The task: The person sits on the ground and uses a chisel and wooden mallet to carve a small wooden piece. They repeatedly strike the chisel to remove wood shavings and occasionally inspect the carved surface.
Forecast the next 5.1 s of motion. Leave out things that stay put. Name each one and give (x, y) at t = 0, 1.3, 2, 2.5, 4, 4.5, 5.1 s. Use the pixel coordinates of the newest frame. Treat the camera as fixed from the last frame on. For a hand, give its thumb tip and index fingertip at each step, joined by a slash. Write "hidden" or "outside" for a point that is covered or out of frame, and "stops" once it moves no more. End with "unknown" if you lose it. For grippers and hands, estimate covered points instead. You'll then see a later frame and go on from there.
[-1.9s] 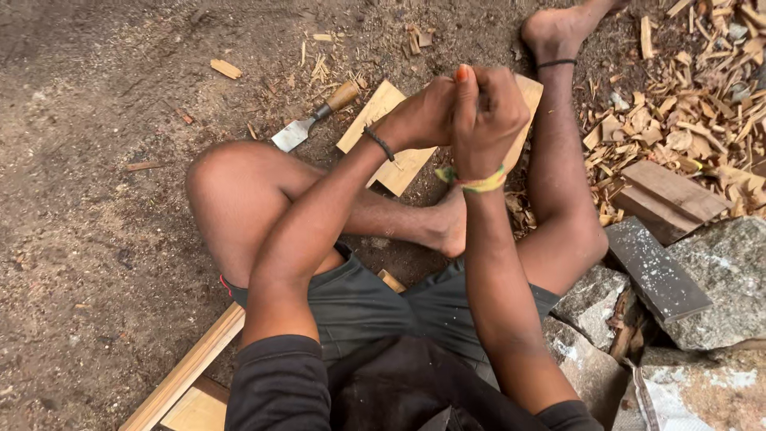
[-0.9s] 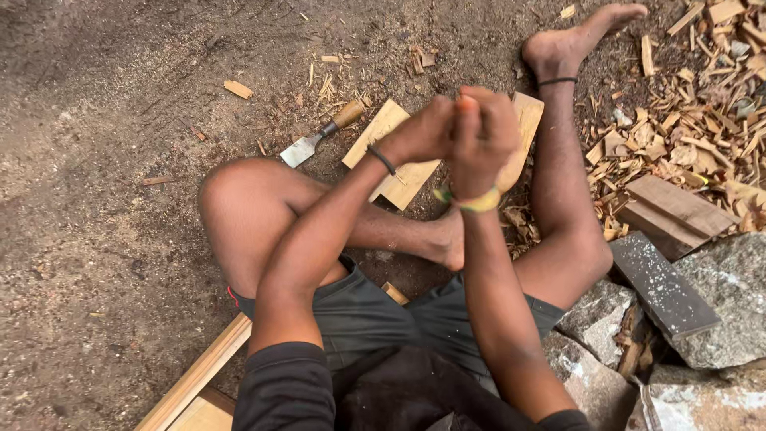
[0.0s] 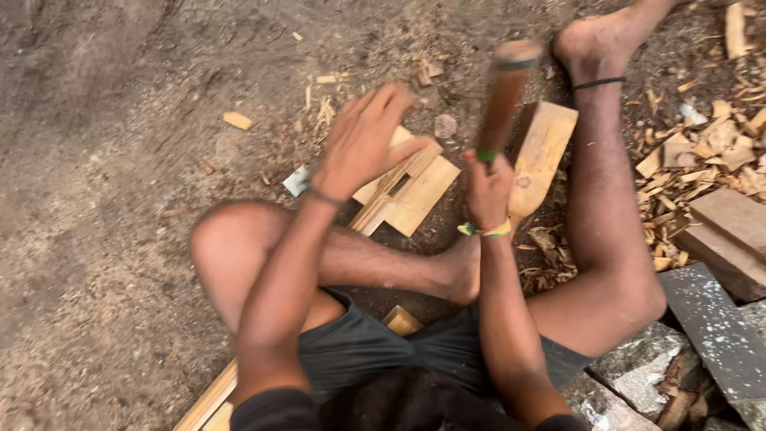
wide chisel with light wooden handle: (298, 181) (298, 181) (298, 181) (298, 181) (337, 150) (342, 161) (370, 202)
narrow chisel with green band: (492, 138) (763, 425) (683, 410) (656, 405) (460, 157) stops
wooden mallet: (537, 168) (537, 168) (537, 168) (537, 168) (512, 196) (506, 195) (512, 200)
long wooden beam with mortise: (218, 393) (231, 400) outside outside (226, 408) stops
left hand: (430, 142)/(412, 105) (279, 337)/(269, 338) (267, 376)/(260, 360) (253, 368)/(239, 356) (340, 166)/(322, 144) (342, 180)/(334, 157) (388, 184)/(376, 171)
right hand: (471, 156)/(468, 166) (724, 388)/(700, 376) (647, 387)/(629, 380) (625, 378)/(605, 370) (507, 207)/(531, 199) (488, 214)/(512, 203) (488, 221)/(496, 212)

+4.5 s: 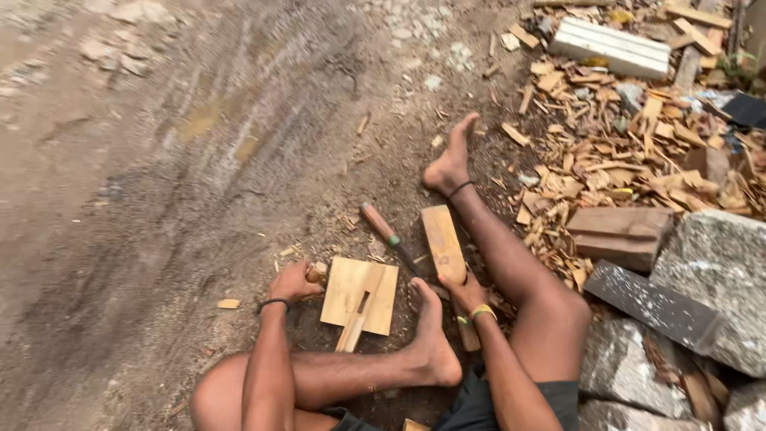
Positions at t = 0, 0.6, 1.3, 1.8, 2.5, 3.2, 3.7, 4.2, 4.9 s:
wide chisel with light wooden handle: (315, 273) (332, 285) (324, 269) (351, 275) (354, 278) (349, 281) (362, 280) (366, 286) (367, 279)
wooden mallet: (448, 259) (453, 261) (454, 243) (455, 245) (439, 252) stops
left hand: (318, 287)/(308, 273) (341, 266)/(332, 262) (336, 264)/(334, 254) (370, 267)/(362, 267) (375, 270)/(367, 276) (369, 273)/(366, 278) (382, 276)/(376, 280) stops
right hand: (440, 277)/(460, 267) (444, 285)/(452, 278) (455, 271)/(462, 276) (460, 282)/(460, 284) (445, 290)/(445, 291) stops

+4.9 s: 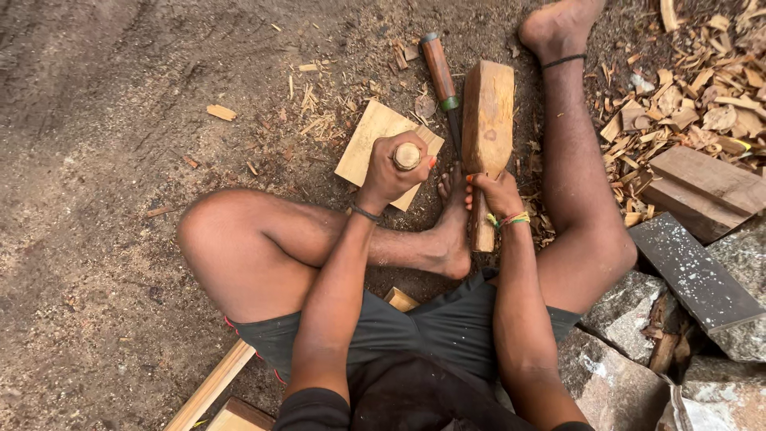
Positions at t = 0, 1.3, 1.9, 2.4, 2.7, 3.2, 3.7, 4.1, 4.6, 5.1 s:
wide chisel with light wooden handle: (407, 157) (404, 145) (405, 144) (401, 152) (403, 146) (404, 146) (404, 146) (416, 138) (417, 150) (386, 135)
wooden mallet: (487, 136) (498, 136) (671, 169) (635, 151) (631, 115) (470, 168) (533, 118) (544, 106) (502, 129) (477, 155)
left hand: (430, 158)/(420, 160) (427, 143)/(420, 147) (430, 145)/(420, 146) (426, 148)/(417, 150) (426, 148)/(416, 148) (424, 148)/(417, 125) (435, 155)/(425, 152) (447, 152)/(431, 148) (448, 159)/(435, 141) (448, 158)/(439, 137)
right hand: (472, 178)/(471, 176) (474, 176)/(474, 166) (546, 188)/(577, 176) (516, 201)/(563, 191) (523, 196)/(558, 186) (525, 201)/(560, 149) (528, 195)/(604, 154) (526, 190)/(613, 148) (531, 194)/(580, 141) (515, 205)/(550, 164)

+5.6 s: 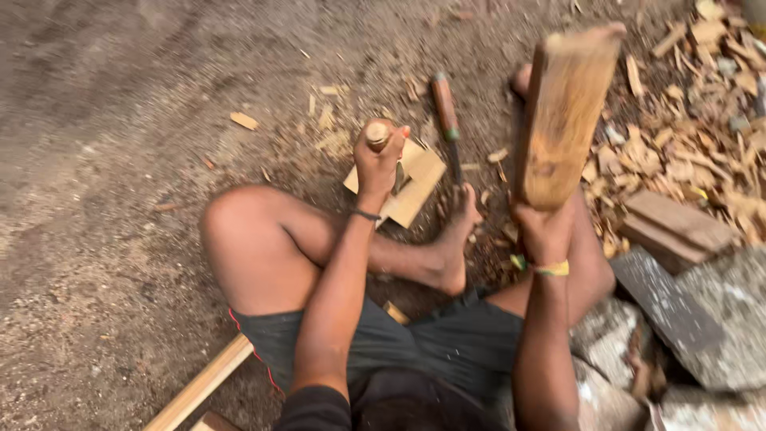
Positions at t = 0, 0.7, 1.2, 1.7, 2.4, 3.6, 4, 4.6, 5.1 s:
wide chisel with light wooden handle: (381, 141) (473, 186) (448, 167) (397, 143) (415, 150) (416, 147) (420, 154) (433, 165) (435, 174)
wooden mallet: (563, 132) (488, 118) (506, 135) stops
left hand: (406, 139)/(399, 137) (524, 202)/(507, 188) (502, 170)/(482, 161) (429, 148)/(420, 150) (441, 155)/(428, 159) (441, 154)/(430, 158) (445, 166)/(435, 163) (450, 177)/(444, 169) (453, 180)/(447, 178)
right hand: (518, 206)/(543, 178) (486, 169)/(486, 152) (475, 176)/(466, 171) (424, 167)/(421, 159) (429, 177)/(428, 174) (447, 145)/(437, 141) (549, 40)/(564, 21) (475, 93)/(494, 89) (474, 69)/(461, 76)

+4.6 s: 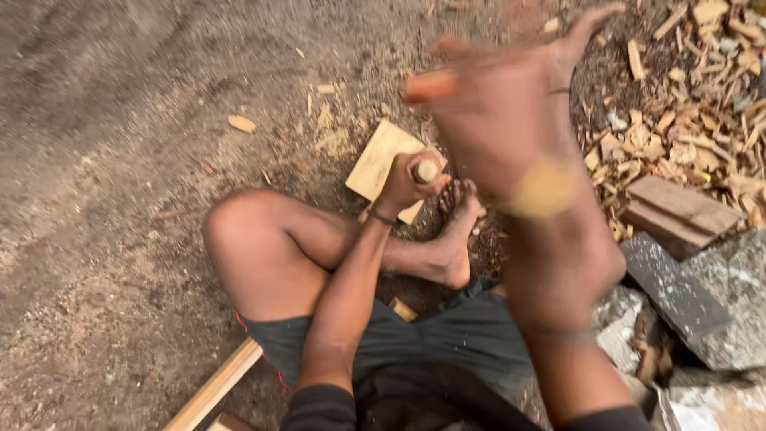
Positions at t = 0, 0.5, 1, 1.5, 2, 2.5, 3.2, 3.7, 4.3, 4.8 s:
wide chisel with light wooden handle: (425, 171) (427, 182) (429, 186) hidden hidden hidden hidden (372, 157) (409, 164) (401, 164)
left hand: (442, 184)/(436, 175) (446, 188)/(439, 185) (448, 190)/(438, 187) (438, 182)/(434, 164) (429, 189)/(427, 165) (421, 180)/(415, 166) (428, 177)/(426, 163) (404, 147)/(397, 147) (437, 162)/(425, 162) (431, 162)/(420, 163)
right hand: (469, 107)/(486, 100) (475, 101)/(461, 105) (448, 117)/(453, 109) (382, 146)/(416, 141) (370, 170)/(411, 173) (381, 183)/(402, 185) (387, 183)/(400, 166) (485, 169)/(476, 163) (438, 171)/(431, 162) (434, 180)/(430, 170)

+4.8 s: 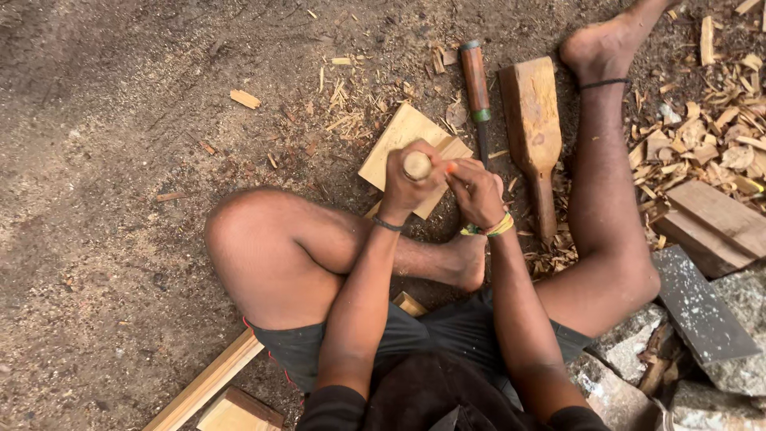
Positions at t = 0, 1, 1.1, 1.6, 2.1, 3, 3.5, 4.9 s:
wide chisel with light wooden handle: (415, 166) (433, 174) (436, 173) hidden hidden (472, 222) (466, 213) (426, 201)
left hand: (449, 168)/(436, 167) (466, 172)/(450, 174) (467, 170)/(451, 174) (474, 187)/(456, 161) (476, 192)/(469, 174) (531, 234)/(518, 226) (530, 221)/(515, 214) (496, 204)/(488, 204)
right hand: (448, 179)/(445, 167) (524, 134)/(518, 118) (529, 129)/(517, 100) (397, 167)/(432, 166) (606, 93)/outside (510, 211)/(481, 201) (477, 192)/(472, 192) (478, 186)/(482, 175)

